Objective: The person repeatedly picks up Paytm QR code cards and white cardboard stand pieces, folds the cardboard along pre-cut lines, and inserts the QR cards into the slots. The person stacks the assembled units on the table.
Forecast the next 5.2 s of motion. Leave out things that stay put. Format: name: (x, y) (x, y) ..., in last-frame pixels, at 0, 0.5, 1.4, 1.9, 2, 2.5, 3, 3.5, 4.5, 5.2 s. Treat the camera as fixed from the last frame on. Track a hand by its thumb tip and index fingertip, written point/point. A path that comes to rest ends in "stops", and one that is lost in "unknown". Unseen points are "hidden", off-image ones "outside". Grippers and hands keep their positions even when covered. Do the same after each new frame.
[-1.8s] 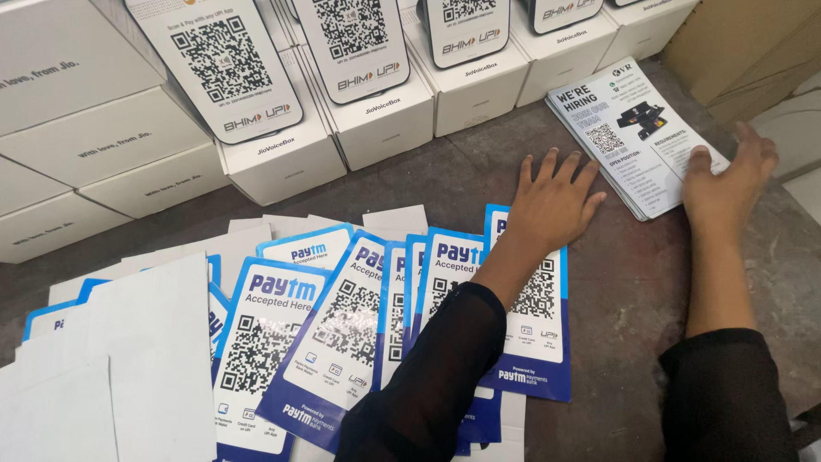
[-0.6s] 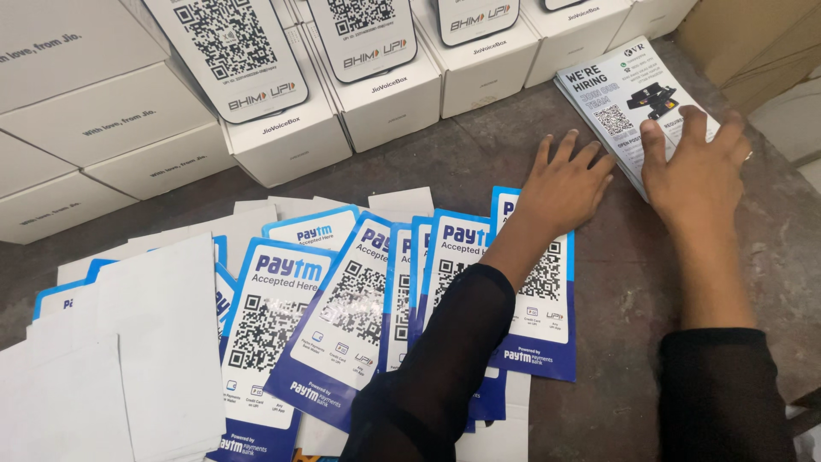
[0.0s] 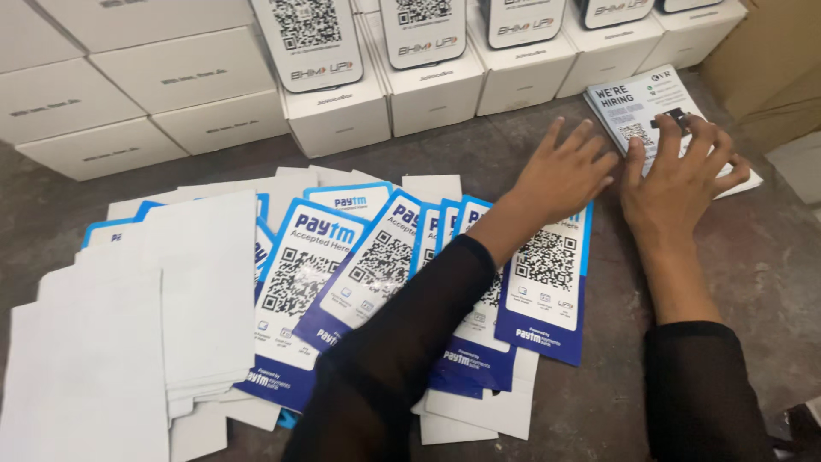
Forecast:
batch of hiring flyers: (199, 293) (199, 293) (149, 357) (198, 298) (203, 298) (201, 295) (197, 282) (127, 204) (192, 197) (206, 190)
left hand: (604, 184)/(609, 158) (241, 224)/(240, 205) (132, 307)/(114, 290) (99, 263)/(90, 238) (129, 271)/(112, 243) (173, 278)/(129, 233) (143, 245)/(84, 176) (52, 226)/outside (113, 217)/(60, 174) (150, 222)/(124, 194)
right hand: (641, 157)/(661, 138) (606, 169)/(611, 152) (156, 362)/(141, 312) (219, 253)/(207, 196) (217, 251)/(204, 203) (208, 266)/(201, 230) (173, 269)/(177, 250) (167, 223)/(165, 183) (192, 201)/(197, 171) (202, 201)/(201, 191)

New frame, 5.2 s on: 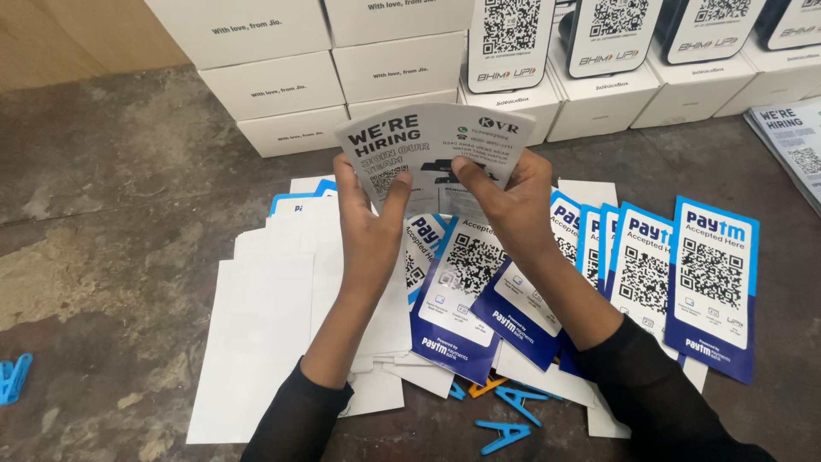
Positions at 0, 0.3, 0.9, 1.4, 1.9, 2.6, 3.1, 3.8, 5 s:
batch of hiring flyers: (434, 160) (430, 149) (457, 105) (657, 89) outside outside outside outside outside
left hand: (405, 180)/(378, 154) (400, 181)/(394, 157) (415, 165)/(411, 131) (632, 138)/(625, 123) outside/(817, 160) outside outside outside outside
right hand: (458, 166)/(450, 158) (452, 166)/(447, 158) (469, 166)/(464, 155) (748, 161)/(730, 161) outside outside outside outside outside

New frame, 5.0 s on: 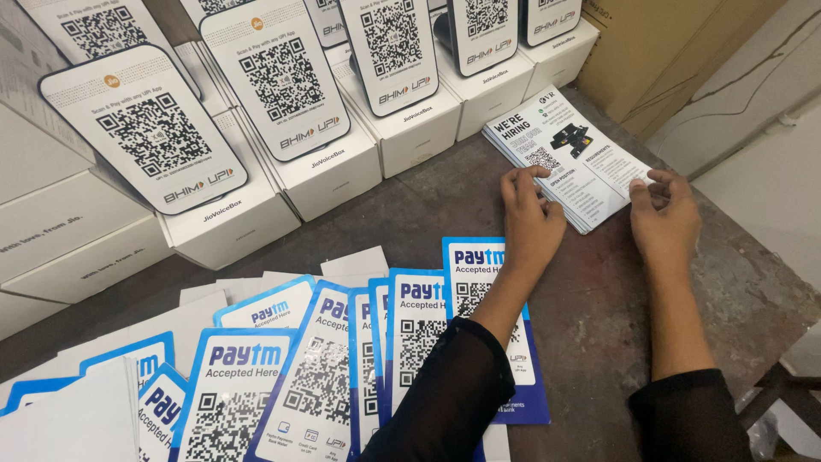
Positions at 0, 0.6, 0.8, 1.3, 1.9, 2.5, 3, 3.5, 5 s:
batch of hiring flyers: (77, 421) (77, 421) (77, 421) (77, 421) (77, 421) (77, 421) (164, 432) (188, 421) (186, 402)
left hand: (550, 206)/(546, 172) (549, 207)/(543, 172) (552, 205)/(547, 170) (550, 205)/(547, 170) (539, 200)/(527, 172) (216, 347)/(201, 295) outside outside outside
right hand: (635, 182)/(652, 175) (628, 192)/(652, 169) (620, 174)/(634, 146) (605, 142)/(612, 126) (556, 188)/(580, 145) (319, 372)/(305, 314) outside/(92, 452) outside outside

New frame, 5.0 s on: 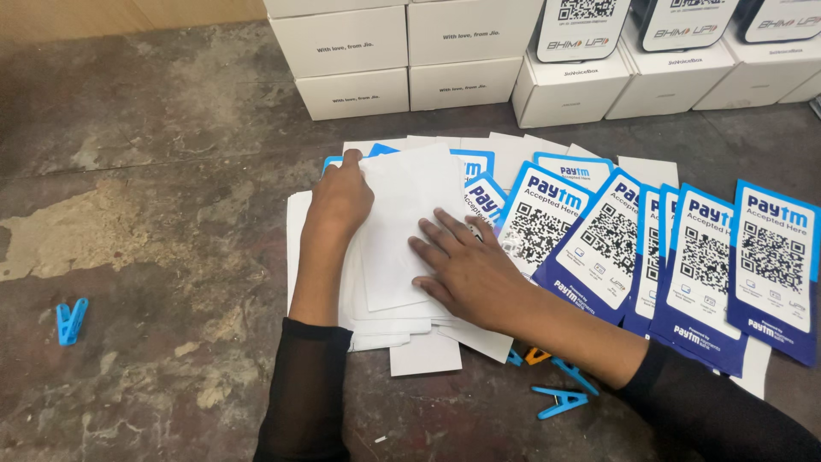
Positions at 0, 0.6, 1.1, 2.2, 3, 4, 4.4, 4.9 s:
batch of hiring flyers: (408, 228) (405, 233) (406, 227) (506, 124) (483, 141) (553, 60) outside outside
left hand: (356, 178)/(355, 156) (372, 179)/(347, 179) (393, 190)/(360, 176) (468, 149)/(451, 104) (469, 157)/(470, 140) (536, 140)/(541, 112) outside/(811, 126) outside
right hand: (421, 281)/(418, 240) (412, 291)/(409, 244) (413, 292)/(410, 243) (534, 161)/(538, 129) (533, 144)/(525, 133) (599, 167)/(587, 157) outside outside

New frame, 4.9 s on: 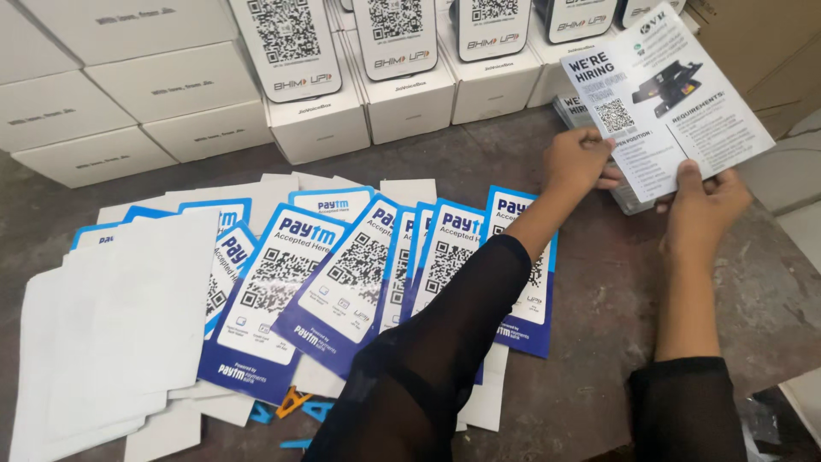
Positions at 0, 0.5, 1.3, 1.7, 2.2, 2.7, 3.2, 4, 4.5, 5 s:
batch of hiring flyers: (665, 105) (649, 122) (650, 109) (648, 113) (637, 118) (489, 225) stops
batch of hiring flyers: (115, 327) (115, 327) (115, 327) (115, 327) (115, 327) (115, 327) (163, 324) (190, 327) (160, 323) (221, 321)
left hand: (613, 139)/(611, 136) (602, 153)/(589, 140) (608, 146)/(557, 121) (636, 168)/(576, 138) (645, 181)/(588, 148) (337, 197)/(339, 158) (82, 295)/(80, 275) (67, 319)/(22, 312) outside (55, 347)/(81, 322)
right hand: (685, 158)/(684, 153) (664, 175)/(718, 149) (700, 173)/(738, 157) (690, 167)/(742, 150) (694, 168)/(720, 166) (717, 179)/(715, 181) (548, 173)/(553, 175) (139, 405)/(145, 352) (93, 411)/(97, 348) (135, 365)/(148, 337)

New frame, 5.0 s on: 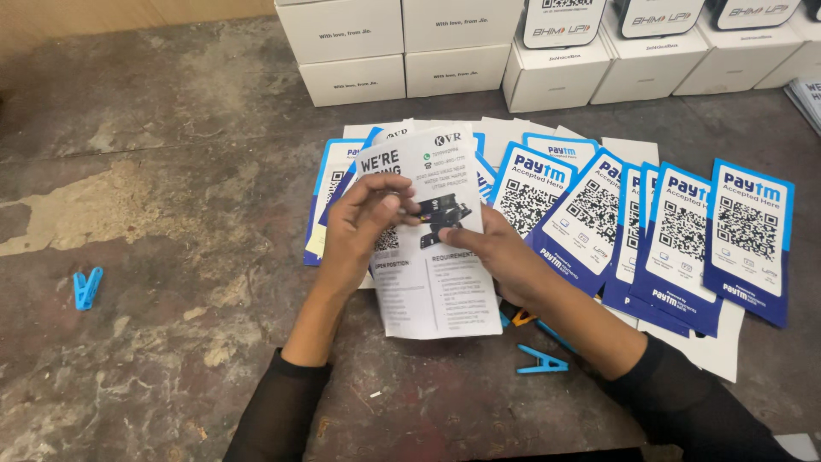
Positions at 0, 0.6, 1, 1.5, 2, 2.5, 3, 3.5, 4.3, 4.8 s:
batch of hiring flyers: (426, 231) (532, 140) (560, 143) (558, 139) (560, 140) (563, 133) (565, 128) (553, 119) (552, 107) (520, 93)
left hand: (391, 200)/(404, 186) (481, 162)/(464, 135) (532, 160)/(516, 135) (520, 161)/(512, 128) (512, 164)/(508, 142) (529, 168)/(525, 152) (525, 163)/(527, 141) (518, 175)/(510, 149) (514, 180)/(510, 149) (527, 180)/(520, 146)
right hand: (441, 232)/(432, 216) (585, 174)/(583, 149) (616, 170)/(615, 145) (602, 169)/(616, 146) (592, 168)/(616, 141) (595, 168)/(605, 148) (591, 174)/(587, 163) (574, 177)/(571, 167) (575, 174)/(569, 164) (585, 175)/(584, 156)

